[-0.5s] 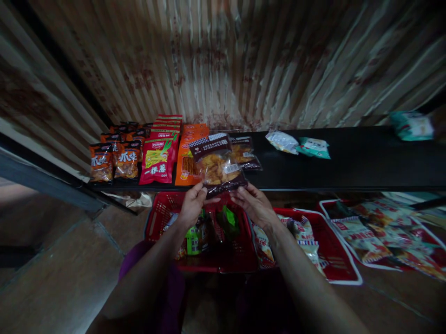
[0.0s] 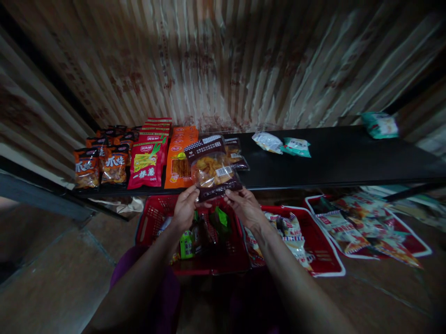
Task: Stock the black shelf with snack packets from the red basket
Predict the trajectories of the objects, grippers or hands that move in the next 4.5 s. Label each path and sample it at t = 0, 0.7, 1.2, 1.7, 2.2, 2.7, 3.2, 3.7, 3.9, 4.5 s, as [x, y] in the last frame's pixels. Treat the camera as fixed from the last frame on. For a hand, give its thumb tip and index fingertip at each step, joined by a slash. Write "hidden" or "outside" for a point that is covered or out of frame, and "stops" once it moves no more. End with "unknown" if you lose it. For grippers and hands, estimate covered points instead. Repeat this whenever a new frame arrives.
brown potato chip packet: [213, 168] [207, 166] [208, 167] [208, 166] [211, 169] [219, 168] [211, 183] [196, 195] [194, 197] [209, 211]
left hand: [203, 189]/[205, 185] [198, 189]/[199, 184] [200, 190]/[201, 184] [200, 188]/[195, 179] [205, 195]/[203, 189] [216, 211]/[221, 190] [186, 185]/[184, 173] [170, 177]/[177, 178] [170, 178]/[176, 182] [192, 186]/[196, 194]
right hand: [226, 191]/[230, 189] [234, 183]/[236, 181] [235, 184]/[238, 181] [237, 187]/[236, 178] [233, 184]/[238, 172] [231, 205]/[228, 178] [229, 197]/[224, 189] [215, 204]/[210, 198] [214, 201]/[207, 195] [224, 183]/[224, 184]

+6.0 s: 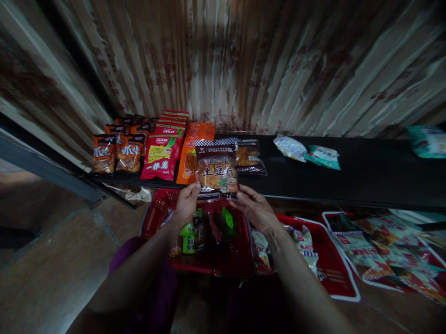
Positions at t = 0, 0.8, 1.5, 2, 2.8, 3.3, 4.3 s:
brown potato chip packet: [217, 168] [217, 168] [214, 166] [216, 167] [222, 170] [229, 170] [205, 163]
brown potato chip packet: [249, 157] [249, 157] [249, 157] [249, 157] [249, 157] [249, 157] [258, 154]
left hand: [203, 183]/[207, 188] [202, 182]/[206, 187] [205, 182]/[209, 188] [209, 185]/[213, 191] [208, 188]/[213, 190] [216, 186]/[221, 187] [196, 178]/[197, 181]
right hand: [237, 193]/[236, 187] [232, 198]/[232, 191] [221, 195]/[223, 194] [216, 197]/[225, 202] [241, 185]/[239, 180] [248, 184]/[246, 180] [245, 175]/[246, 170]

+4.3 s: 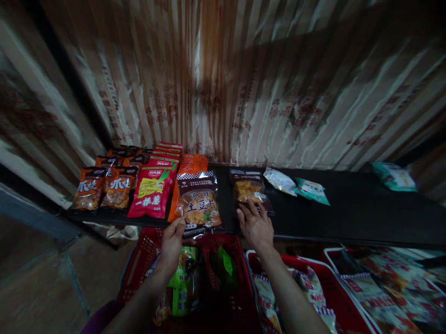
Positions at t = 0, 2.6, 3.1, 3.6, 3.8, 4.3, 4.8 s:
brown potato chip packet: [199, 202] [222, 168] stops
brown potato chip packet: [250, 192] [268, 190] [268, 190] [268, 190] [267, 191] [256, 210] [245, 221]
left hand: [188, 219]/[190, 221] [222, 175]/[219, 172] unknown
right hand: [239, 211]/[239, 205] [233, 175]/[235, 170] [233, 175]/[233, 171] [235, 179]/[232, 170] [253, 185]/[254, 177] [252, 226]/[257, 210] [246, 245]/[250, 228]

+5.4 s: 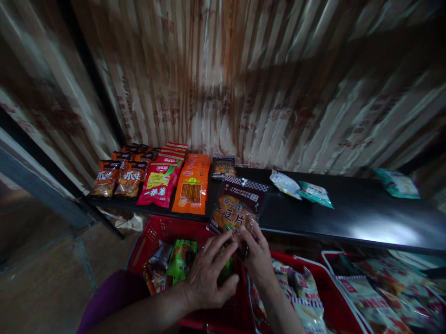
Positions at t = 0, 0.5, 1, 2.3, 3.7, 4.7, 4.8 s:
brown potato chip packet: [237, 209] [205, 226] [195, 243] [213, 247] [214, 234] [207, 211] [206, 210]
left hand: [232, 276]/[235, 242] [179, 207]/[184, 207] [180, 210]/[183, 216] [198, 221]/[201, 230] [200, 224]/[204, 228] [194, 212]/[197, 219] [193, 211]/[195, 218]
right hand: [240, 226]/[241, 213] [218, 232]/[211, 223] [211, 224]/[206, 222] [228, 212]/[227, 216] [229, 212]/[228, 213] [228, 213]/[224, 211] [226, 215]/[222, 213]

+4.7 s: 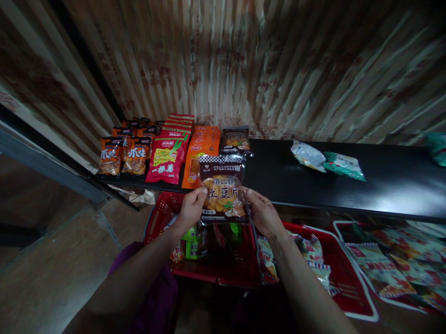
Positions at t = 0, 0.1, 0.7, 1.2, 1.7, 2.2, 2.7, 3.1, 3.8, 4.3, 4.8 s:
brown potato chip packet: [222, 188] [220, 187] [213, 179] [213, 176] [220, 169] [222, 166] [221, 171] [222, 172] [216, 182] [222, 196] [234, 213]
left hand: [208, 190]/[211, 197] [206, 189]/[208, 196] [198, 183]/[201, 190] [198, 182]/[201, 181] [211, 200]/[206, 173] [211, 196]/[207, 174] [212, 191]/[192, 169] [210, 191]/[208, 173] [208, 192]/[215, 185] [213, 200]/[218, 190] [222, 214]/[227, 205]
right hand: [246, 191]/[240, 188] [244, 193]/[239, 190] [235, 202]/[234, 197] [234, 201]/[234, 192] [239, 197]/[243, 188] [241, 197]/[244, 186] [247, 196]/[250, 191] [241, 213]/[238, 199] [212, 224]/[199, 214] [260, 193]/[262, 183] [256, 190]/[255, 193]

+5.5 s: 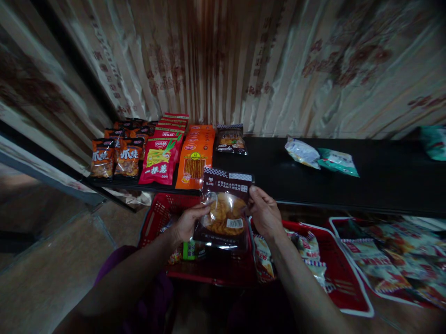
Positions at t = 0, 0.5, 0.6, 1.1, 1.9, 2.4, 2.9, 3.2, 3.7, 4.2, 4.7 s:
brown potato chip packet: [225, 210] [207, 186] [206, 186] [202, 184] [208, 183] [214, 187] [233, 185] [240, 189] [230, 186] [233, 190] [237, 189]
left hand: [210, 208]/[218, 202] [197, 188]/[207, 183] [196, 188]/[206, 183] [192, 186]/[207, 183] [193, 183]/[207, 180] [209, 200]/[216, 184] [217, 207]/[217, 185] [218, 203]/[214, 188] [218, 200]/[214, 188] [219, 193]/[223, 200] [219, 187]/[222, 196]
right hand: [249, 188]/[245, 187] [231, 202]/[228, 191] [229, 202]/[224, 194] [225, 204]/[218, 193] [226, 205]/[230, 190] [217, 214]/[225, 187] unknown

